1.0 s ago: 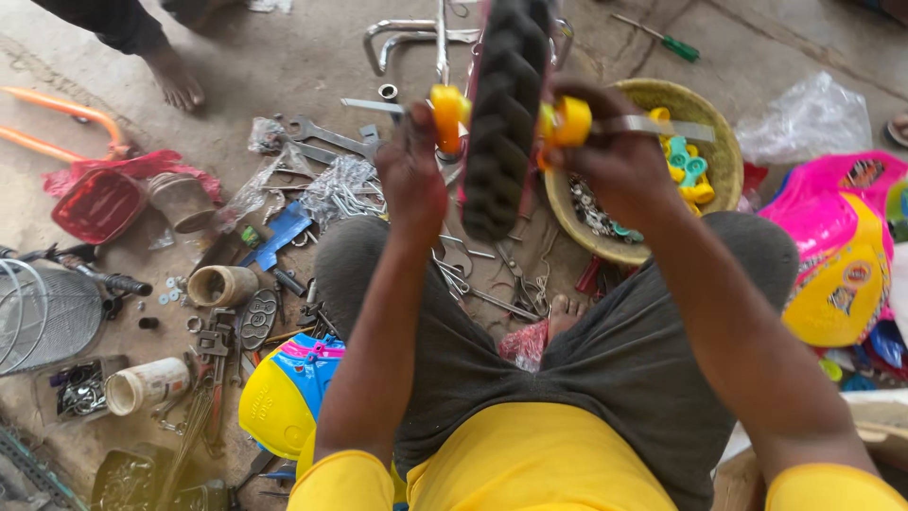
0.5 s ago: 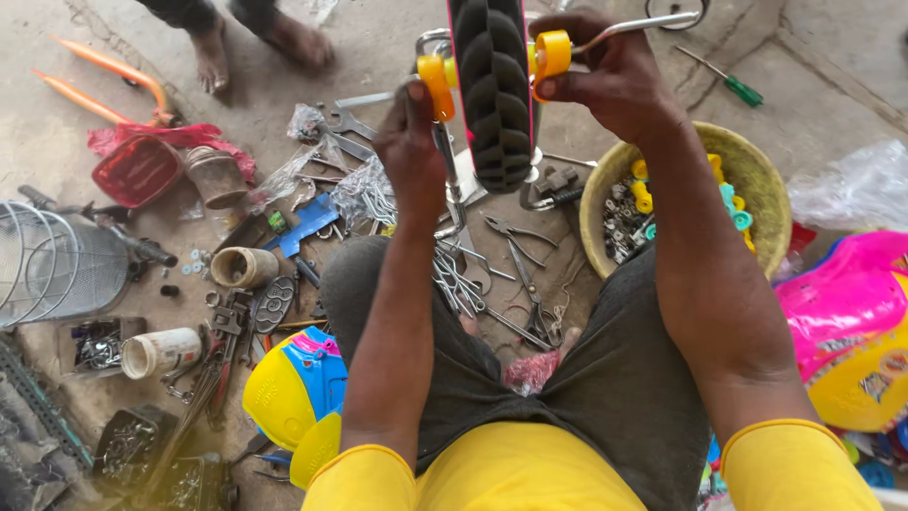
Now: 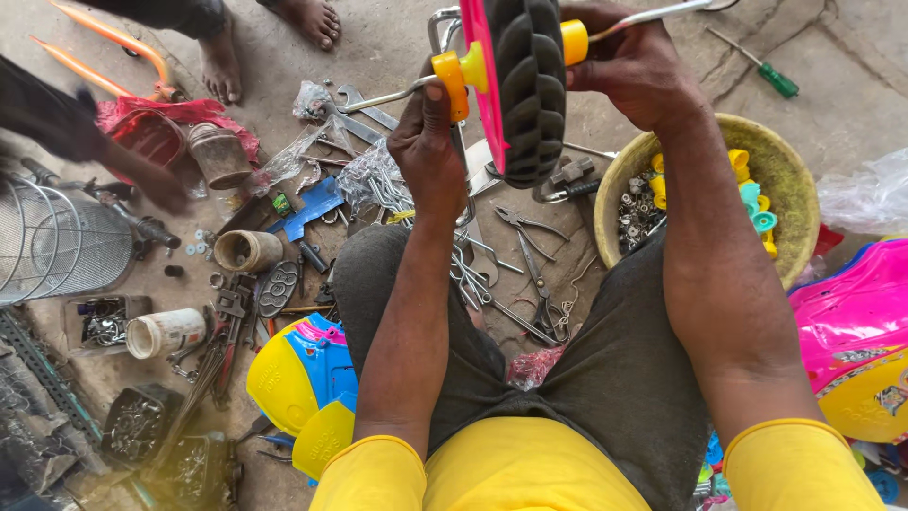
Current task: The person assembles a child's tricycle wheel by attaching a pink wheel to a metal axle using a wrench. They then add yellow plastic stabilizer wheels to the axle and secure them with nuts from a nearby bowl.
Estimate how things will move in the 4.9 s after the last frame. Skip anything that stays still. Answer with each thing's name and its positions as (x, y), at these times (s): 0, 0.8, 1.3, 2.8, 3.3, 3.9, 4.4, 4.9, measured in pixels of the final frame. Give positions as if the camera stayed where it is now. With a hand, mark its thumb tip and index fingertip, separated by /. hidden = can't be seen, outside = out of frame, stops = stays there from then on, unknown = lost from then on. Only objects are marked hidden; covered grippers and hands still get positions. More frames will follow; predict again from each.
pink wheel with black tire, metal crank axle and yellow fittings: (519, 71) (512, 77) (507, 77) (491, 74) (495, 71) (490, 65) (499, 72) (484, 69)
left hand: (430, 97)/(438, 67) (429, 103)/(432, 74) (441, 105)/(424, 69) (447, 116)/(435, 85) (440, 114)/(435, 91) (452, 94)/(447, 63) (471, 119)/(466, 55) (468, 100)/(458, 46)
right hand: (560, 85)/(545, 20) (554, 84)/(549, 36) (555, 78)/(555, 34) (542, 87)/(542, 31) (538, 84)/(534, 47) (542, 85)/(535, 28) (529, 86)/(531, 13) (528, 92)/(530, 25)

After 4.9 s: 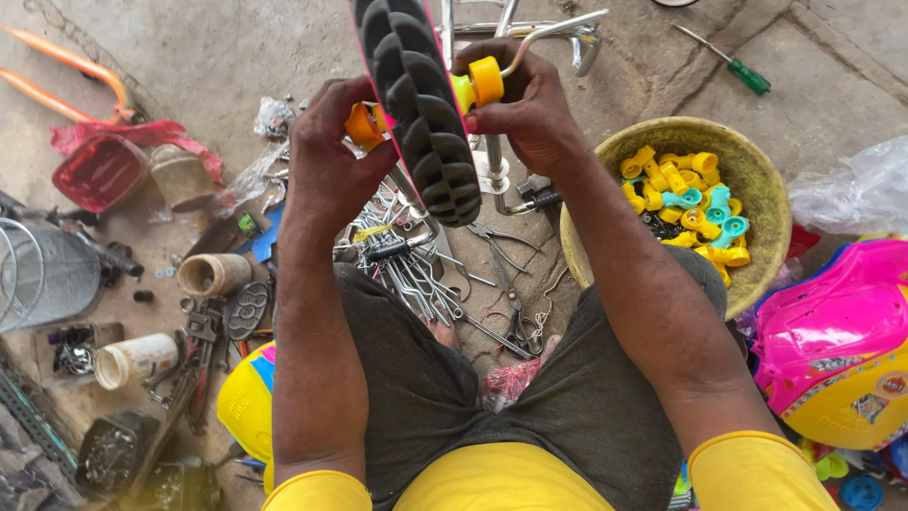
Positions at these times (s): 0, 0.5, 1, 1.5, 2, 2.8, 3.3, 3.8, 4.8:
pink wheel with black tire, metal crank axle and yellow fittings: (418, 105) (426, 106) (440, 113) (443, 115) (446, 116) (442, 114) (454, 112) (457, 110) (435, 115)
left hand: (404, 138)/(385, 86) (402, 142)/(389, 85) (404, 148)/(388, 88) (394, 144)/(379, 87) (406, 142)/(385, 106) (406, 140)/(390, 106) (415, 133)/(401, 96) (401, 136)/(396, 101) (384, 130)/(379, 119)
right hand: (467, 125)/(465, 56) (474, 122)/(471, 52) (469, 120)/(461, 68) (466, 117)/(457, 74) (469, 120)/(462, 76) (467, 120)/(461, 68) (475, 118)/(463, 64) (481, 113)/(461, 59) (479, 125)/(465, 66)

